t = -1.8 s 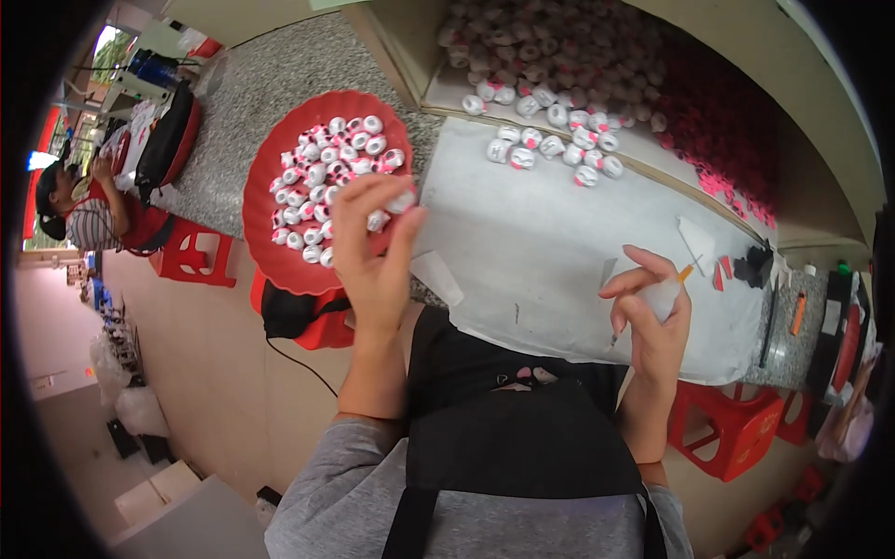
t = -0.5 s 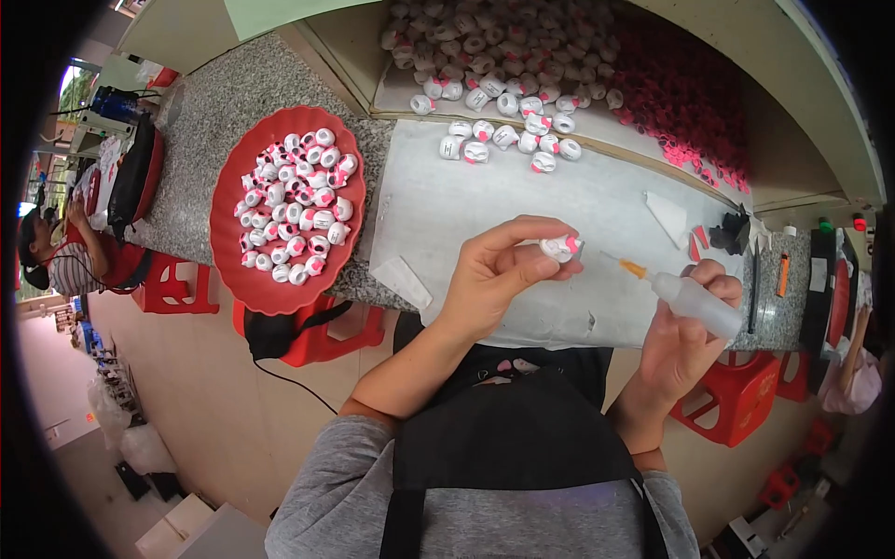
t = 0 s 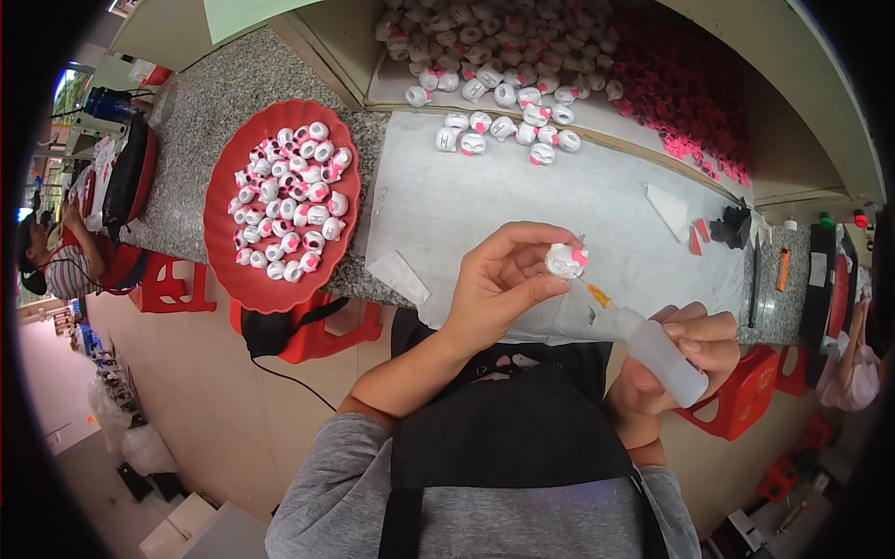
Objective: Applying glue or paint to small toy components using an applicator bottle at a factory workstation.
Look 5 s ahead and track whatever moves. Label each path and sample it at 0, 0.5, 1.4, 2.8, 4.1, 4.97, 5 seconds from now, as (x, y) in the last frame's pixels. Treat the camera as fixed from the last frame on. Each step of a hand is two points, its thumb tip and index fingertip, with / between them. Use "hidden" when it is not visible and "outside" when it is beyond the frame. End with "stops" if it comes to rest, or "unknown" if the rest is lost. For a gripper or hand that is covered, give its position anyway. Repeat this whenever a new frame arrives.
translucent glue bottle with orange needle tip: (660, 356) (653, 357) (657, 354) (635, 118) (640, 273) (622, 284) (622, 284)
white and pink toy head: (565, 260) (568, 261) (575, 267) (462, 201) (569, 264) (574, 269) (576, 271)
left hand: (565, 290)/(560, 236) (566, 287)/(563, 238) (575, 295)/(575, 244) (475, 225)/(454, 179) (557, 280)/(572, 248) (557, 290)/(564, 243) (556, 291)/(564, 243)
right hand: (612, 383)/(683, 345) (622, 378)/(676, 345) (623, 370)/(680, 346) (630, 127)/(639, 116) (585, 275)/(597, 265) (566, 294)/(581, 249) (566, 295)/(581, 251)

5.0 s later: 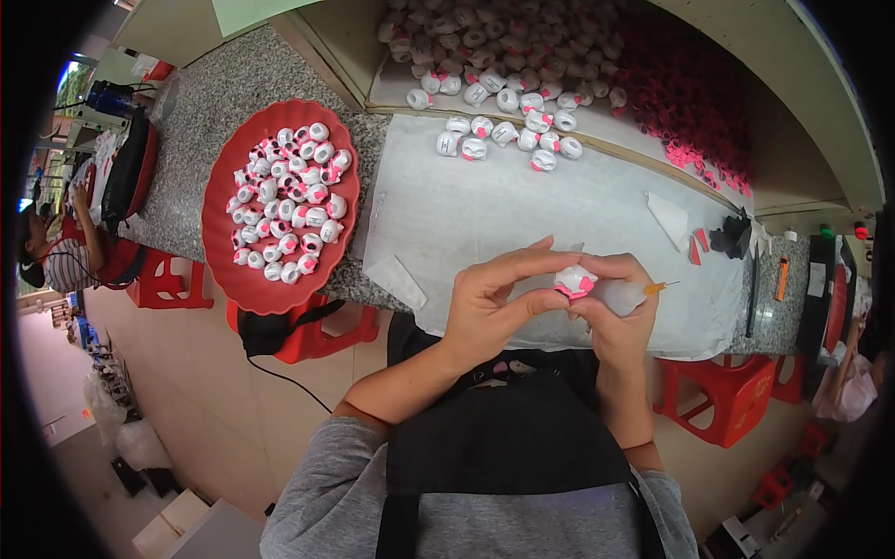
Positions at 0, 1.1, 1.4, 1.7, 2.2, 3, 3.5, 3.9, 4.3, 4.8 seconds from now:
translucent glue bottle with orange needle tip: (621, 295) (626, 309) (628, 295) (629, 298) (638, 307) (667, 336) (683, 339) (693, 342) (706, 322) (657, 378)
white and pink toy head: (575, 281) (577, 296) (579, 289) (579, 286) (590, 297) hidden hidden hidden hidden hidden
white and pink toy head: (569, 147) (569, 147) (569, 147) (569, 147) (569, 147) (569, 147) (568, 179) (567, 208) (566, 253) (570, 272)
left hand: (554, 300)/(563, 253) (564, 307)/(567, 283) (564, 306)/(571, 275) (565, 306)/(572, 272) (577, 318)/(584, 289) (389, 198)/(374, 160) (562, 159)/(570, 144) (572, 228)/(576, 200) (564, 276)/(571, 228) (564, 299)/(568, 243)
right hand: (564, 305)/(580, 261) (571, 312)/(587, 285) (576, 307)/(587, 276) (580, 306)/(587, 269) (596, 314)/(603, 279) (658, 359)/(675, 311) (733, 551)/(731, 553) (697, 372)/(711, 306) (705, 342)/(716, 303) (628, 403)/(683, 369)

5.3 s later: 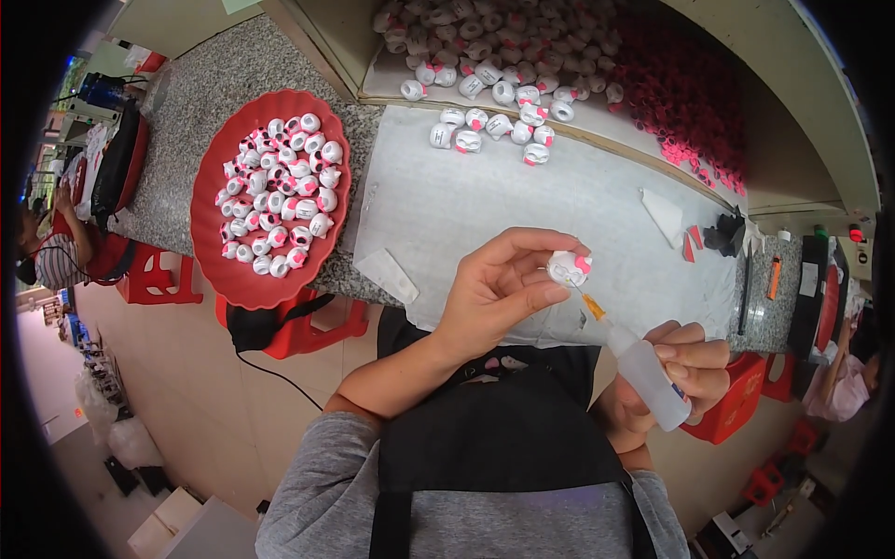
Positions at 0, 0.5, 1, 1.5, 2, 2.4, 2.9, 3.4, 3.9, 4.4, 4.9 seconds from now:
translucent glue bottle with orange needle tip: (649, 379) (652, 378) (649, 375) (651, 372) (675, 205) (629, 124) (642, 177) (633, 307) (638, 300) (625, 301) (630, 302)
white and pink toy head: (568, 268) (569, 270) (571, 273) (568, 268) (485, 204) (472, 203) (491, 201) (561, 252) (573, 275) (576, 289) (580, 295)
right hand: (618, 396)/(671, 373) (634, 401)/(681, 372) (629, 387)/(672, 371) (636, 373)/(678, 364) (652, 210)/(669, 187) (630, 133)/(627, 113) (640, 174)/(635, 154) (578, 297)/(587, 288) (588, 288)/(602, 283) (567, 311)/(584, 271) (576, 315)/(588, 283)

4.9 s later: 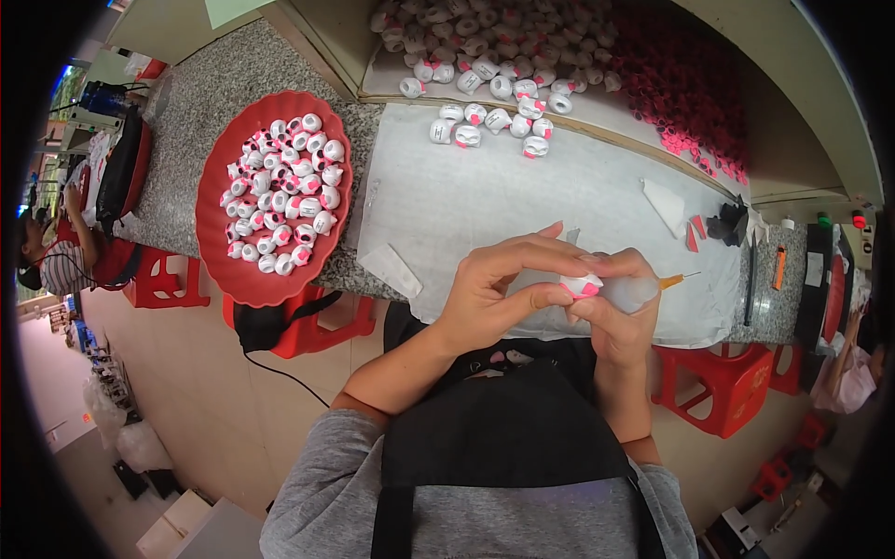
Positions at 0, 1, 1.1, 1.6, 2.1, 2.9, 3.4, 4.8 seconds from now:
translucent glue bottle with orange needle tip: (632, 291) (589, 269) (604, 257) (636, 275) (661, 251) (710, 308) (657, 361) (649, 354)
white and pink toy head: (580, 284) (504, 251) hidden hidden hidden hidden hidden hidden
white and pink toy head: (534, 145) (534, 145) (534, 145) (539, 151) (578, 246) (556, 239) (564, 250) (570, 254)
left hand: (566, 303)/(575, 274) (492, 267)/(486, 243) (354, 184)/(320, 162) (530, 167)/(529, 156) (574, 264)/(588, 241) (560, 253)/(558, 221) (559, 273)/(558, 222) (568, 283)/(573, 234)
right hand: (578, 304)/(590, 272) (551, 280)/(552, 235) (569, 260)/(570, 206) (635, 294)/(640, 251) (664, 264)/(667, 218) (717, 326)/(732, 286) (599, 384)/(679, 354) (627, 372)/(673, 348)

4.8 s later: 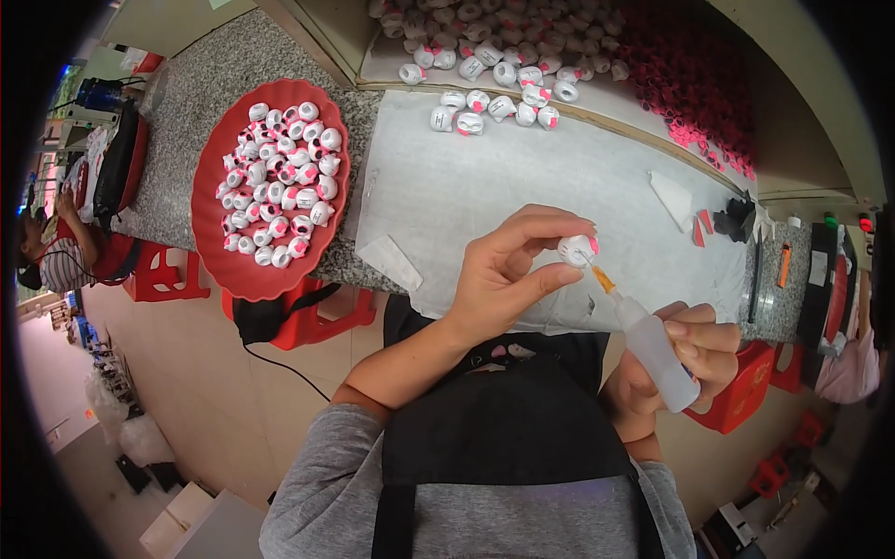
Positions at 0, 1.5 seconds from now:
translucent glue bottle with orange needle tip: (657, 355) (654, 322)
white and pink toy head: (578, 249) (551, 226)
left hand: (575, 278)/(580, 228) (552, 253)/(559, 208)
right hand: (635, 374)/(682, 349) (610, 341)/(680, 307)

